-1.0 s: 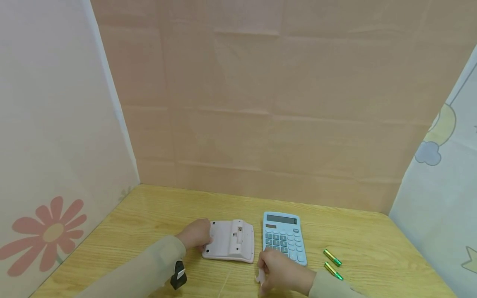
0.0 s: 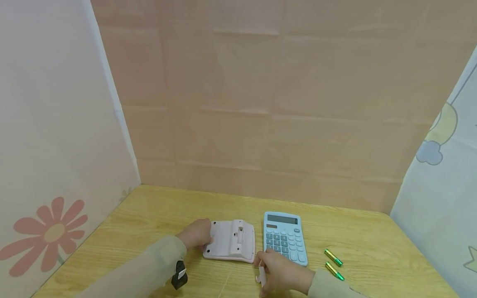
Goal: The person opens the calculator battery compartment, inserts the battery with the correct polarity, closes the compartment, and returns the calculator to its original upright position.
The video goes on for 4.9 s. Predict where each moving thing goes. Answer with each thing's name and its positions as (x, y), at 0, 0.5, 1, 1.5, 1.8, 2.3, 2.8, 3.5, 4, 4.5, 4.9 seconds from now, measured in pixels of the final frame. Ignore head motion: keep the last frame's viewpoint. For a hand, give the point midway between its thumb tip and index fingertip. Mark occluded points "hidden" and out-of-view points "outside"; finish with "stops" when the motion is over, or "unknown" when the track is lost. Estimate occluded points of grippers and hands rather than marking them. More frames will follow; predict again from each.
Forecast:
right hand: (262, 286) (262, 288) (262, 288) (263, 269) (287, 233) (326, 242) (330, 254) (335, 259) stops

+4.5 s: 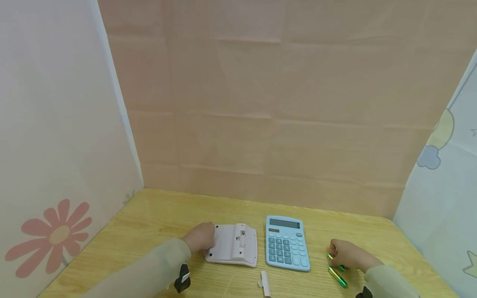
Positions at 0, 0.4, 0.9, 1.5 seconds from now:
green and gold battery: (336, 262) (335, 262) (317, 238) (270, 228)
right hand: (337, 264) (337, 263) (317, 239) (270, 227)

